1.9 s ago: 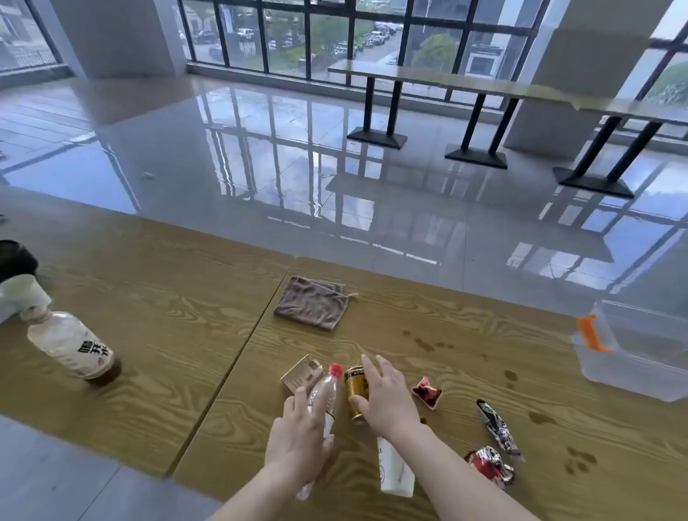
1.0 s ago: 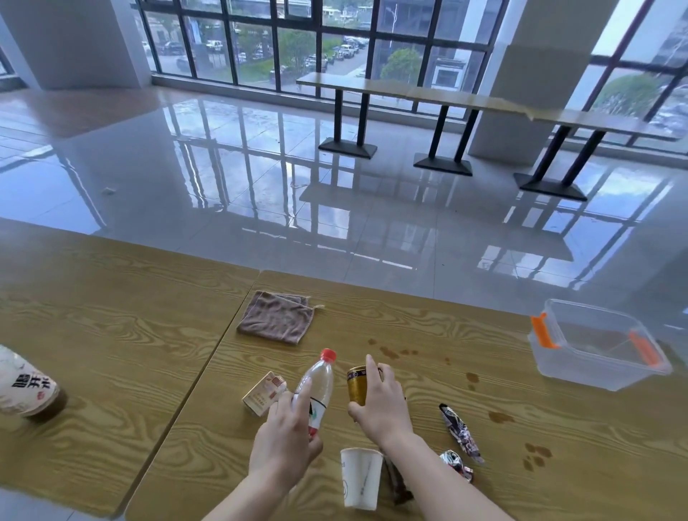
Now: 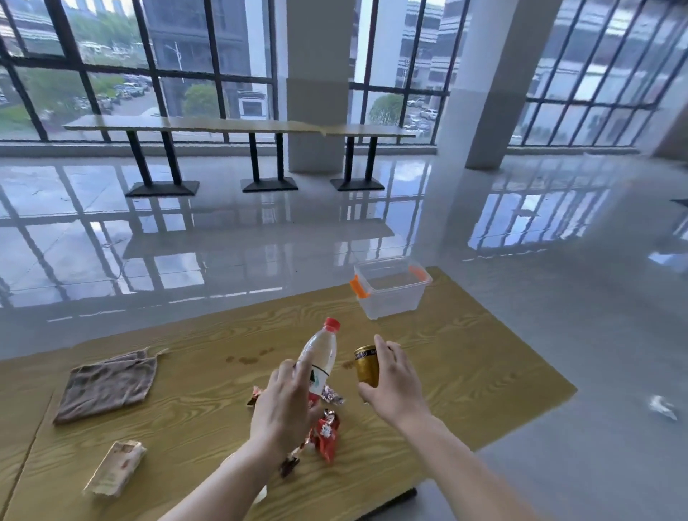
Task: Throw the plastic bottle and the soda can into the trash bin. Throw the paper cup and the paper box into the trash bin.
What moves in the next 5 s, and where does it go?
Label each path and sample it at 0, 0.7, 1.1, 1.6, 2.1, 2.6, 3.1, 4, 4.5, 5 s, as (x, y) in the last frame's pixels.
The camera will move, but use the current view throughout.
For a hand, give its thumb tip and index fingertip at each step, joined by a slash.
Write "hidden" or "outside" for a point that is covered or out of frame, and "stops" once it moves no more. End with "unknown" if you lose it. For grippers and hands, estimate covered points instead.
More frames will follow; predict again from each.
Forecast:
clear plastic bottle with red cap: (316, 363) (489, 498) outside outside outside outside outside stops
gold soda can: (368, 365) outside outside outside outside outside outside hidden hidden hidden
left hand: (325, 404)/(309, 350) outside/(490, 470) outside outside outside outside outside outside outside/(387, 518) (197, 512)/(202, 463)
right hand: (358, 382)/(380, 334) outside outside outside outside outside outside outside outside/(453, 517) (274, 482)/(288, 441)

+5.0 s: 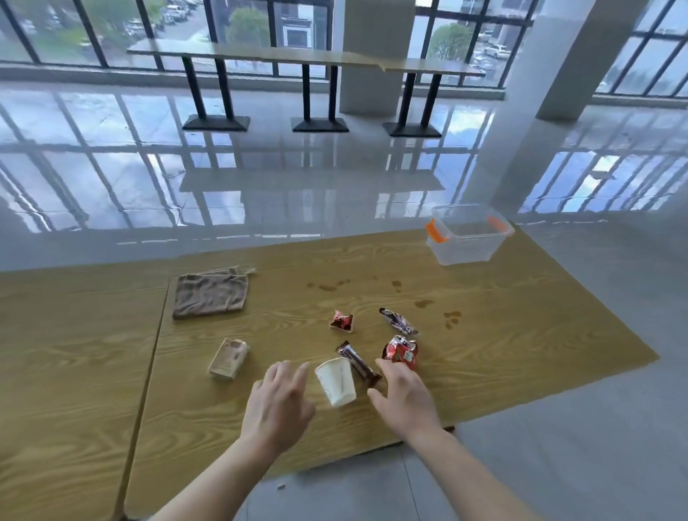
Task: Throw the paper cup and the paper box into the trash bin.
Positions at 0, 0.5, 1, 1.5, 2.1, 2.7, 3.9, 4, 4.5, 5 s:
white paper cup: (337, 381) (327, 375) (323, 371) (358, 374) (514, 480) outside outside outside outside outside
small beige paper box: (228, 359) (230, 345) (245, 342) (301, 339) (463, 422) outside outside outside hidden hidden
left hand: (308, 399)/(307, 363) (251, 361)/(244, 329) (247, 353)/(254, 329) (301, 357)/(311, 330) (463, 448)/(478, 419) outside outside outside outside outside
right hand: (371, 387)/(379, 357) (314, 374)/(333, 341) (318, 374)/(329, 338) (351, 377)/(370, 341) (503, 481)/(538, 448) outside outside outside outside outside

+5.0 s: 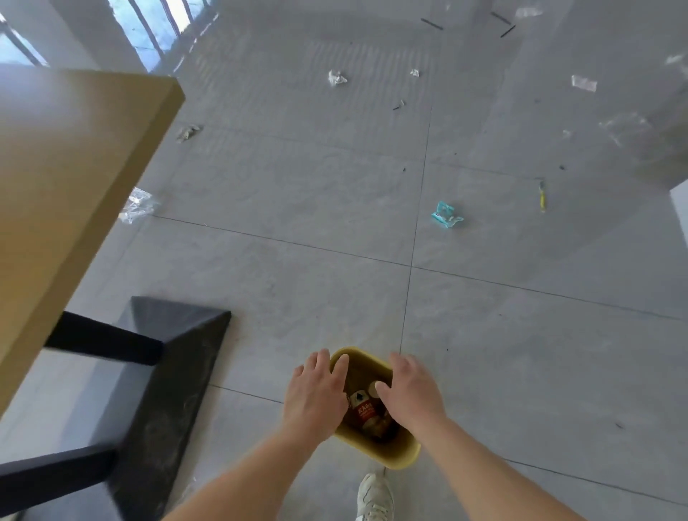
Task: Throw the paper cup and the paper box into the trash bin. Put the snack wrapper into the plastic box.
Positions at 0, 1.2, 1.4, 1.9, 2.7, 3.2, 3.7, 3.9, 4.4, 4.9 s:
left hand: (345, 388)/(343, 352) outside outside outside outside outside outside outside outside unknown
right hand: (376, 376)/(387, 357) outside outside outside outside outside outside outside outside unknown

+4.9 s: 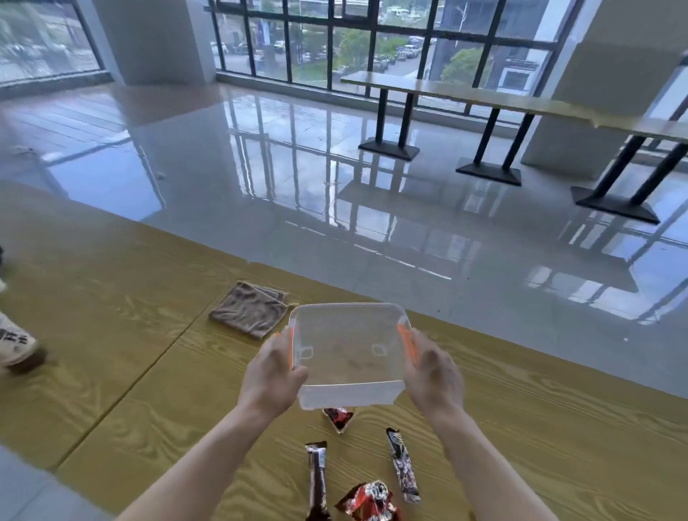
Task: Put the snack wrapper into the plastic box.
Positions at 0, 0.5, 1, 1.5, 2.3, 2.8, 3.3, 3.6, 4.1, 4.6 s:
clear plastic box with orange latches: (348, 354) (249, 371) (229, 381) stops
long brown snack wrapper: (317, 480) (317, 480) (317, 480) (317, 480) (317, 480) (319, 452) (328, 419) (299, 371) (229, 345) (232, 370)
black and white snack wrapper: (402, 464) (402, 464) (402, 464) (402, 464) (402, 464) (390, 443) (382, 403) (353, 370) (276, 345) (245, 374)
left hand: (299, 367)/(301, 335) (193, 395)/(187, 359) (174, 410)/(162, 365) (206, 395)/(192, 356) (328, 464)/(313, 426) (312, 470)/(321, 448) (311, 434)/(329, 398) (294, 400)/(307, 369) (210, 373)/(230, 343) (213, 373)/(235, 363)
right hand: (403, 336)/(404, 327) (308, 357)/(308, 324) (287, 375)/(288, 336) (288, 372)/(306, 345) (399, 447)/(412, 419) (405, 456)/(398, 443) (393, 411)/(389, 404) (362, 377)/(359, 368) (285, 344)/(280, 340) (269, 363)/(260, 366)

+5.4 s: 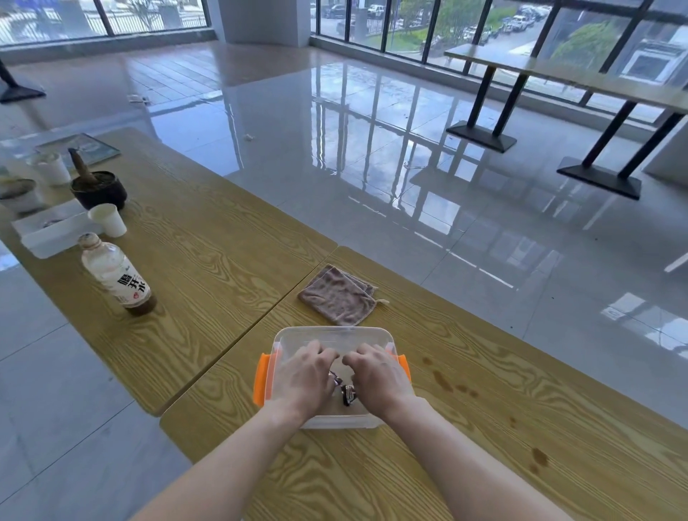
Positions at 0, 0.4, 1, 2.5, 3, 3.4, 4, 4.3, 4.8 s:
long brown snack wrapper: (332, 381) (315, 400) stops
black and white snack wrapper: (348, 393) (368, 395) stops
small red snack wrapper: (427, 439) (427, 439) hidden (438, 411) (335, 362) (309, 355) (307, 367) (306, 373) (304, 382)
large crumpled red snack wrapper: outside outside outside (486, 460) (398, 376) (348, 360) (341, 376) (347, 376) (347, 376)
left hand: (330, 371)/(336, 352) (373, 385)/(378, 363) (441, 469)/(457, 446) (437, 437)/(446, 422) (339, 396)/(349, 375) (305, 386)/(315, 375) (313, 383)/(316, 378) (302, 381)/(310, 355) (289, 373)/(285, 333)
right hand: (362, 374)/(349, 367) (409, 376)/(404, 355) (459, 509)/(466, 462) (477, 460)/(484, 424) (392, 382)/(395, 344) (346, 370)/(345, 334) (346, 370)/(343, 342) (372, 355)/(370, 327) (389, 358)/(400, 331)

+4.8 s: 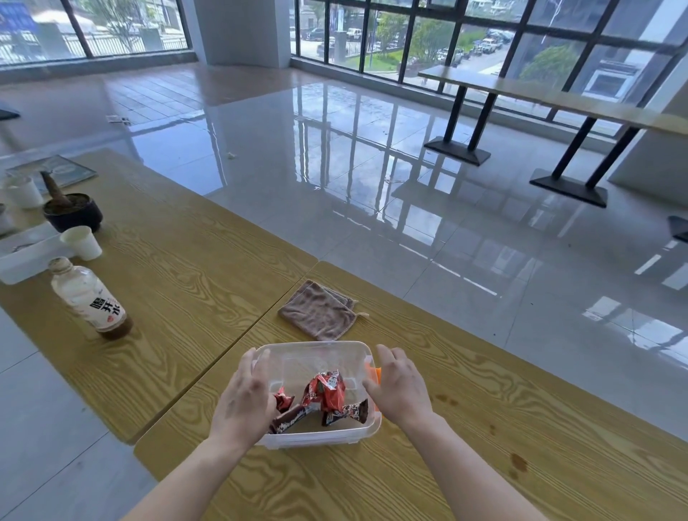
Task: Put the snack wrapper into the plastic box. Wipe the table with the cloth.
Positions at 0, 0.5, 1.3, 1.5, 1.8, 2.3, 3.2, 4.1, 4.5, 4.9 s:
clear plastic box with orange latches: (316, 393) (317, 393) (436, 398) (488, 414) (578, 446) (664, 489) outside outside stops
left hand: (267, 391)/(262, 350) (257, 379)/(256, 351) (380, 370)/(388, 330) (431, 373)/(444, 340) (515, 390)/(539, 355) (607, 426)/(635, 400) (680, 435)/(687, 404) (622, 419)/(616, 373) (468, 393)/(464, 349) (341, 400)/(333, 363)
right hand: (366, 370)/(377, 344) (369, 370)/(371, 357) (514, 391)/(511, 394) (582, 415)/(575, 416) outside outside outside outside (570, 405)/(592, 370) (422, 385)/(436, 353)

